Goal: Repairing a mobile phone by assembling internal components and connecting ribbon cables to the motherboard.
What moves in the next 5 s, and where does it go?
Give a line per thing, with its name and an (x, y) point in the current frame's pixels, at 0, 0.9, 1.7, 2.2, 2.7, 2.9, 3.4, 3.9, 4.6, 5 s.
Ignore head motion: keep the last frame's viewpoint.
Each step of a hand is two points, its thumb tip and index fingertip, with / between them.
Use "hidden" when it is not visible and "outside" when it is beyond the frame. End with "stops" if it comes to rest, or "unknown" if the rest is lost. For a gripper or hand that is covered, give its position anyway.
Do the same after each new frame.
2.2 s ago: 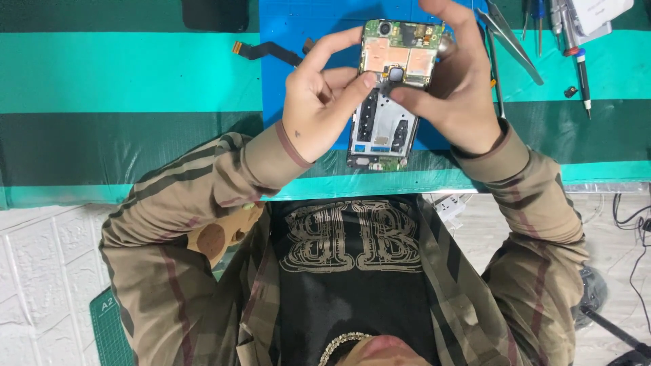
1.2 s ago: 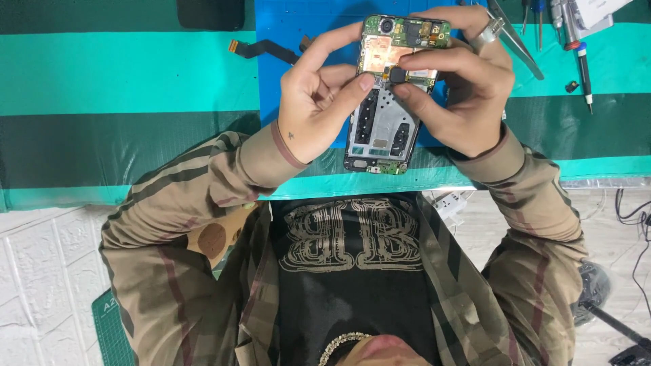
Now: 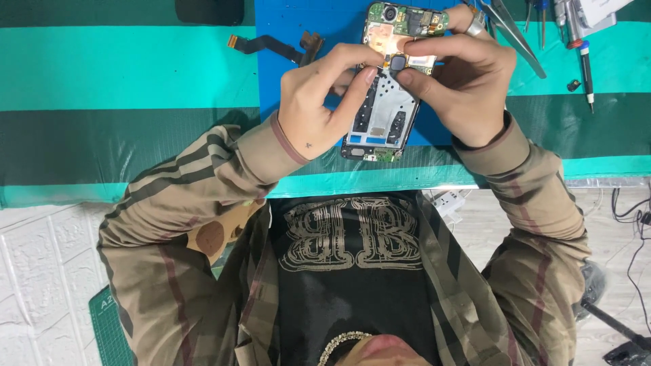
opened phone chassis with motherboard: (392, 81) (391, 75) (388, 78) (389, 78) (390, 81) (391, 82) (393, 92) (396, 97) (404, 97) (404, 97)
left hand: (371, 74)/(378, 64) (371, 61)/(369, 56) (372, 63)/(358, 60) (378, 65)/(364, 67) (383, 70)/(365, 67) (385, 70)/(358, 71) (390, 94)/(369, 60) (390, 105)/(376, 68) (388, 101)/(384, 83) (386, 98)/(383, 87)
right hand: (395, 69)/(408, 48) (396, 65)/(408, 43) (392, 69)/(405, 44) (394, 69)/(406, 45) (396, 73)/(409, 47) (396, 72)/(409, 47) (405, 103)/(459, 60) (391, 96)/(428, 19) (404, 88)/(449, 22) (402, 89)/(450, 27)

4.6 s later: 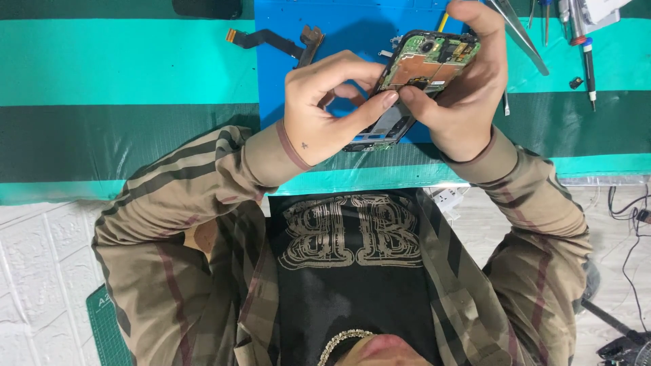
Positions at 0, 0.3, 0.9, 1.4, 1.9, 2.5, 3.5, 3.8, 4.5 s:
opened phone chassis with motherboard: (407, 94) (407, 94) (382, 71) (384, 68) (396, 70) (393, 69) (390, 71) (391, 70) (383, 53)
left hand: (391, 97)/(388, 79) (389, 95)/(386, 83) (365, 54)/(361, 43) (378, 69)/(379, 41) (393, 92)/(392, 50) (390, 90)/(386, 47) (387, 90)/(381, 45) (389, 88)/(383, 44) (360, 53)/(368, 32)

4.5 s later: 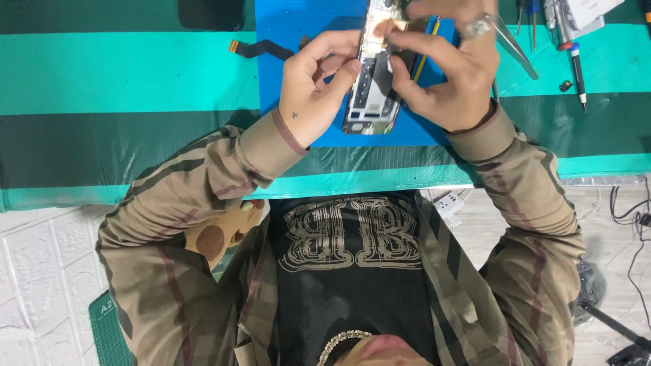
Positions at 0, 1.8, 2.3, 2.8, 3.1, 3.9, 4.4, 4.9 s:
opened phone chassis with motherboard: (378, 59) outside (439, 10) outside outside outside outside (453, 0)
black ribbon cable with orange connector: (269, 47) (269, 47) (276, 50) (280, 59) (320, 54) (319, 30) (330, 29) (333, 62)
left hand: (356, 60)/(363, 39) (274, 20)/(274, 7) (275, 41)/(290, 35) (276, 51)/(275, 43) (329, 46)/(337, 15) (317, 12)/(314, 9) outside (301, 25)/(296, 30)
right hand: (397, 51)/(398, 30) (462, 40)/outside (446, 50)/(448, 9) (486, 23)/outside (464, 35)/outside (465, 34)/outside (465, 34)/outside (460, 38)/outside

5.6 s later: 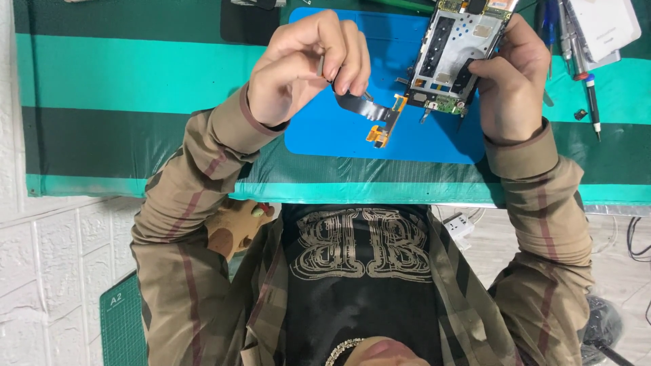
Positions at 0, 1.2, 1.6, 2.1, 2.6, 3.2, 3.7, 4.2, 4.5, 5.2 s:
opened phone chassis with motherboard: (467, 32) (466, 26) (468, 27) (468, 30) (453, 36) (472, 25) (479, 23) (457, 30) (445, 35) (445, 29)
black ribbon cable with orange connector: (356, 104) (368, 35) (364, 43) (373, 59) (381, 75) (390, 88) (385, 89) (380, 109) (380, 116) (418, 84)
left hand: (328, 71)/(325, 76) (343, 26)/outside (353, 33)/(351, 26) (371, 55)/(368, 35) (382, 75)/(378, 65) (388, 83)/(382, 64) (391, 89)/(399, 77) (392, 92)/(400, 86) (398, 98)/(396, 94) (381, 101)/(401, 40)
right hand: (474, 66)/(478, 26) (475, 64)/(478, 22) (481, 59)/(480, 20) (477, 64)/(479, 18) (448, 81)/(461, 18) (481, 62)/(481, 9) (486, 50)/outside (465, 67)/(478, 11) (454, 73)/(473, 11) (454, 64)/(476, 6)

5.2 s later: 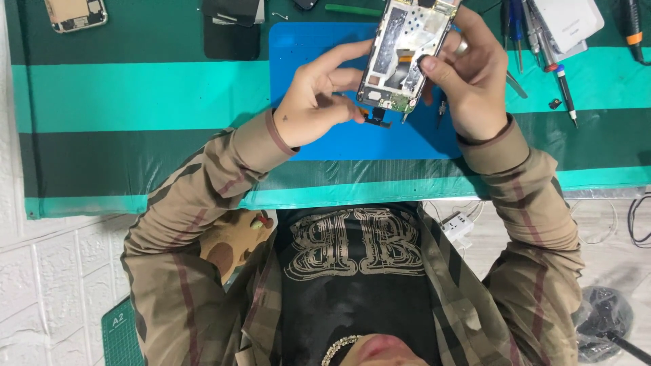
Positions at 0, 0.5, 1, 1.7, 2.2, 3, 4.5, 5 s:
opened phone chassis with motherboard: (413, 30) (391, 35) (404, 49) (393, 70) (380, 97) (361, 109) (373, 111) (369, 111)
black ribbon cable with orange connector: (393, 83) (384, 86) (395, 88) (394, 91) (379, 118) (362, 130) hidden hidden
left hand: (361, 103)/(372, 43) (363, 85)/(369, 49) (373, 101)/(381, 65) (376, 116)/(359, 84) (383, 112)/(360, 88) (375, 111)/(346, 62) (380, 118)/(357, 96) (380, 119)/(350, 85)
right hand: (426, 62)/(440, 7) (405, 74)/(422, 26) (410, 67)/(417, 61) (411, 63)/(427, 60) (393, 92)/(428, 73) (383, 118)/(423, 80) (394, 118)/(428, 90) (395, 115)/(420, 94)

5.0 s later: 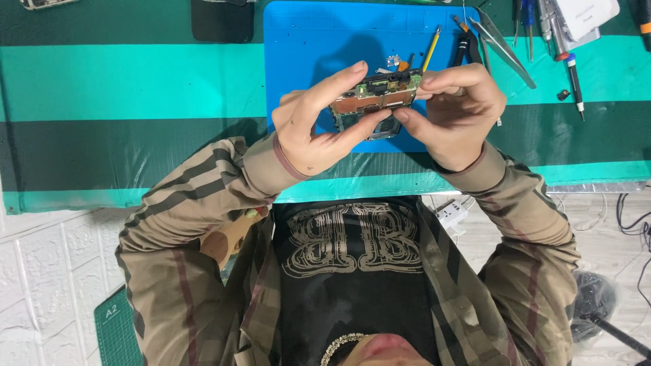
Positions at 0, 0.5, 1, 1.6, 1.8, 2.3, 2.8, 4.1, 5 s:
opened phone chassis with motherboard: (373, 105) (374, 105) (377, 106) (377, 107) (377, 109) (372, 110) (375, 108) (357, 106) (362, 95)
black ribbon cable with orange connector: hidden hidden hidden hidden hidden hidden (373, 129) (355, 127) (366, 116)
left hand: (386, 113)/(356, 78) (386, 114)/(353, 72) (385, 117)/(352, 72) (388, 119)/(358, 78) (388, 118)/(360, 80) (387, 117)/(362, 79) (387, 113)/(360, 63) (365, 89)/(352, 20) (362, 86)/(339, 8)
right hand: (401, 108)/(428, 87) (399, 109)/(429, 90) (397, 118)/(424, 106) (400, 113)/(410, 110) (398, 119)/(409, 113) (395, 115)/(432, 109) (400, 104)/(438, 93) (381, 135)/(395, 100) (395, 97)/(406, 81)

